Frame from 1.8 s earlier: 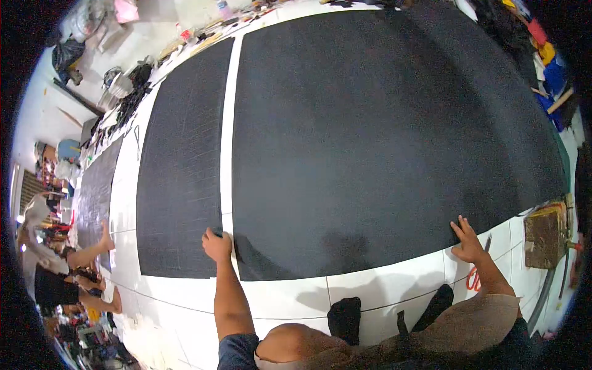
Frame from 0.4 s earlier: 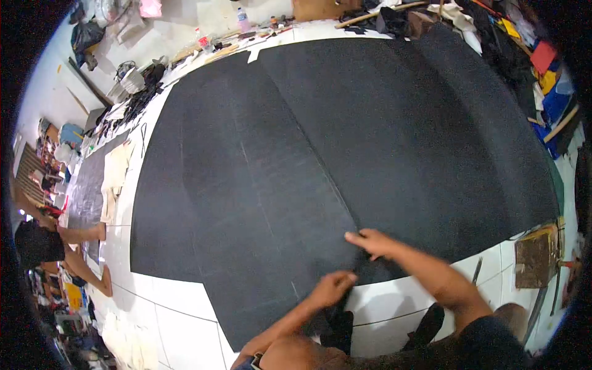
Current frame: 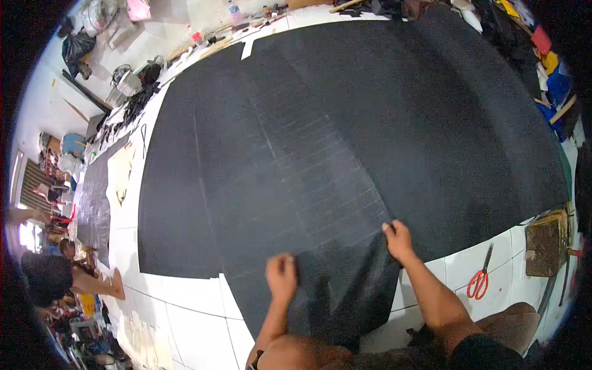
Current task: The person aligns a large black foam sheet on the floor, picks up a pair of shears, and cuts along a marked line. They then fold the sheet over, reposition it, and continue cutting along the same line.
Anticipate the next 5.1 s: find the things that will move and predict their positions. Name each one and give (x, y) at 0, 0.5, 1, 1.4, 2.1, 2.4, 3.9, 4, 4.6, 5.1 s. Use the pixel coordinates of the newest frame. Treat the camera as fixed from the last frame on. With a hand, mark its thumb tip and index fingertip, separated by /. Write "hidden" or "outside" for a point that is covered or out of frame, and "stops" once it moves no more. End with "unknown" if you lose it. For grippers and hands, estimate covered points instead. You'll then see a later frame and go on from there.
black foam sheet with chalk lines: (282, 185) (324, 181) (310, 171) (307, 165) (313, 164) (321, 181) (331, 189) (331, 189) (325, 181) (324, 163)
left hand: (291, 259)/(288, 256) (256, 280)/(241, 278) (257, 273)/(233, 267) (254, 259)/(229, 260) (250, 255)/(241, 263) (249, 265)/(241, 266) (243, 278)/(240, 274) (244, 277)/(241, 274) (248, 284)/(241, 275) (248, 284)/(240, 276)
right hand: (383, 226)/(388, 227) (424, 204)/(424, 207) (396, 190)/(404, 186) (400, 203)/(409, 192) (405, 192)/(413, 182) (404, 206)/(415, 194) (408, 216)/(416, 213) (409, 216)/(417, 213) (440, 258)/(436, 249) (420, 267)/(415, 259)

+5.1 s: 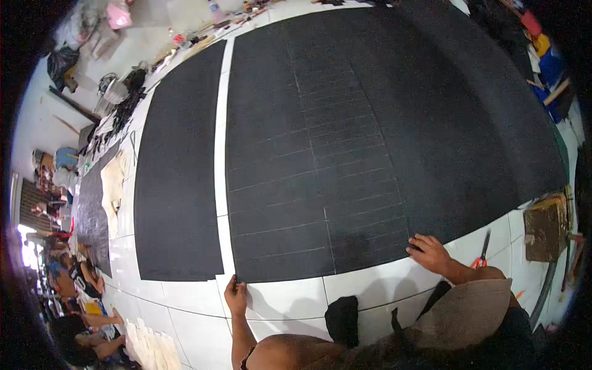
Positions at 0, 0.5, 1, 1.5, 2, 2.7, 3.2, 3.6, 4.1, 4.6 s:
black foam sheet with chalk lines: (310, 157) (310, 157) (315, 176) (315, 179) (315, 181) (315, 178) (316, 179) (314, 185) (315, 176) (310, 164)
right hand: (415, 258)/(409, 250) (415, 257)/(411, 247) (421, 256)/(414, 249) (419, 255)/(413, 248) (417, 256)/(412, 248) (419, 256)/(412, 248) (418, 256)/(412, 247) (418, 254)/(413, 247) (422, 256)/(413, 249) (429, 267)/(424, 258)

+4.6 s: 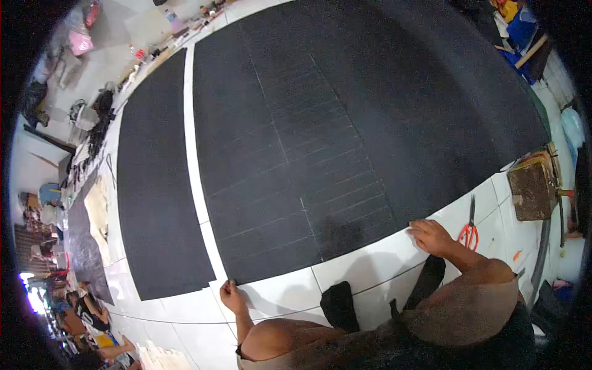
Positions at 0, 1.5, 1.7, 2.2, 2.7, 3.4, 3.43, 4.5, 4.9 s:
black foam sheet with chalk lines: (282, 157) (302, 164) stops
orange-handled shears: (470, 227) (470, 226) (470, 227) (422, 260) (418, 258) (414, 254) (414, 254) (411, 250) (410, 246)
left hand: (231, 282)/(229, 282) (393, 238)/(394, 227) (390, 237)/(393, 226) (389, 235)/(389, 229) (393, 235)/(392, 228) stops
right hand: (416, 241)/(410, 232) (465, 241)/(472, 235) (465, 243)/(472, 238) (417, 278)/(419, 274) (412, 273)/(413, 273) (415, 299)/(416, 301) (416, 301)/(417, 303) (407, 253)/(410, 266) (406, 248)/(411, 261)

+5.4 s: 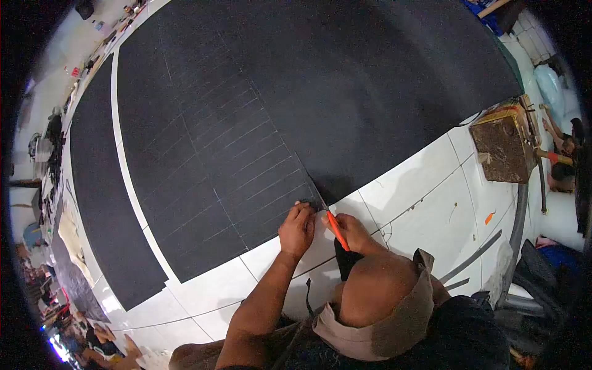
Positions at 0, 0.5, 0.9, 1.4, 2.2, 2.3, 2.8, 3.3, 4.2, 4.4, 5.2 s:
orange-handled shears: (330, 216) (327, 209) (323, 203) (318, 198) (312, 183) (312, 185) (314, 184) (307, 175) (285, 136) (280, 127) (258, 92)
left hand: (313, 216)/(311, 210) (312, 216)/(311, 209) (311, 216)/(310, 207) (313, 216)/(310, 208) (315, 215)/(313, 209) (318, 219)/(315, 206) (331, 229)/(323, 207) (330, 230)/(323, 205) (328, 227)/(325, 200) (328, 228)/(325, 201) (324, 222)/(322, 199)
right hand: (324, 222)/(334, 233) (319, 215)/(332, 226) (315, 205)/(326, 217) (312, 199)/(322, 213) (304, 186)/(320, 202) (305, 186)/(321, 203) (305, 186)/(317, 199) (299, 177)/(313, 192) (277, 135)/(293, 155) (271, 127)/(289, 146) (249, 93)/(269, 111)

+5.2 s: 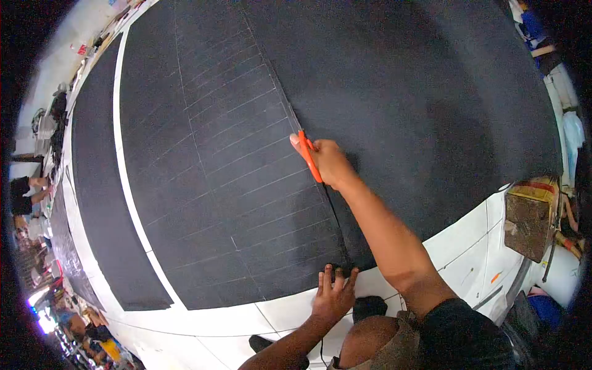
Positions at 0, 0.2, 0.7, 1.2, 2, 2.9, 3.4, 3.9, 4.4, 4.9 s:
orange-handled shears: (303, 139) (297, 125) (283, 92) (271, 67) (265, 50) (264, 49) (254, 30) (243, 11) (238, 4) (238, 3)
left hand: (351, 290)/(355, 269) (351, 290)/(355, 269) (352, 291)/(355, 268) (351, 291)/(355, 268) (294, 135)/(275, 116) (289, 105)/(260, 97) (289, 105)/(260, 98) (290, 106)/(261, 100) (290, 107)/(261, 98) (217, 11)/(207, 7)
right hand: (291, 140)/(314, 165) (284, 125)/(308, 149) (270, 89)/(289, 115) (256, 62)/(275, 85) (252, 46)/(269, 67) (253, 47)/(266, 64) (244, 28)/(259, 44) (233, 10)/(250, 22) (230, 1)/(243, 17) outside/(243, 15)

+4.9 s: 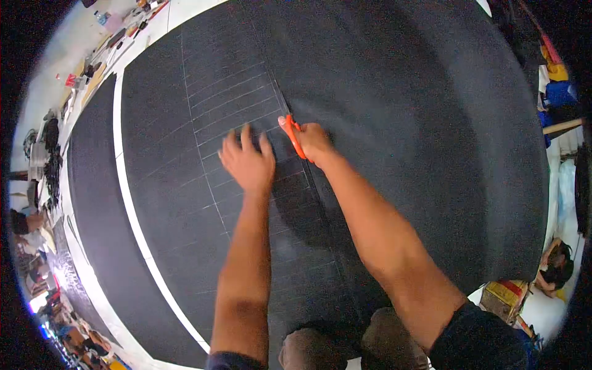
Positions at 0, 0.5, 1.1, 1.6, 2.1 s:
orange-handled shears: (290, 125) (288, 115) (271, 72) (262, 52) (255, 34)
left hand: (261, 137)/(245, 124) (265, 121)/(247, 109) stops
right hand: (279, 121)/(295, 144) (277, 112)/(293, 136) (260, 68)/(279, 91) (253, 47)/(267, 70) (246, 30)/(260, 49)

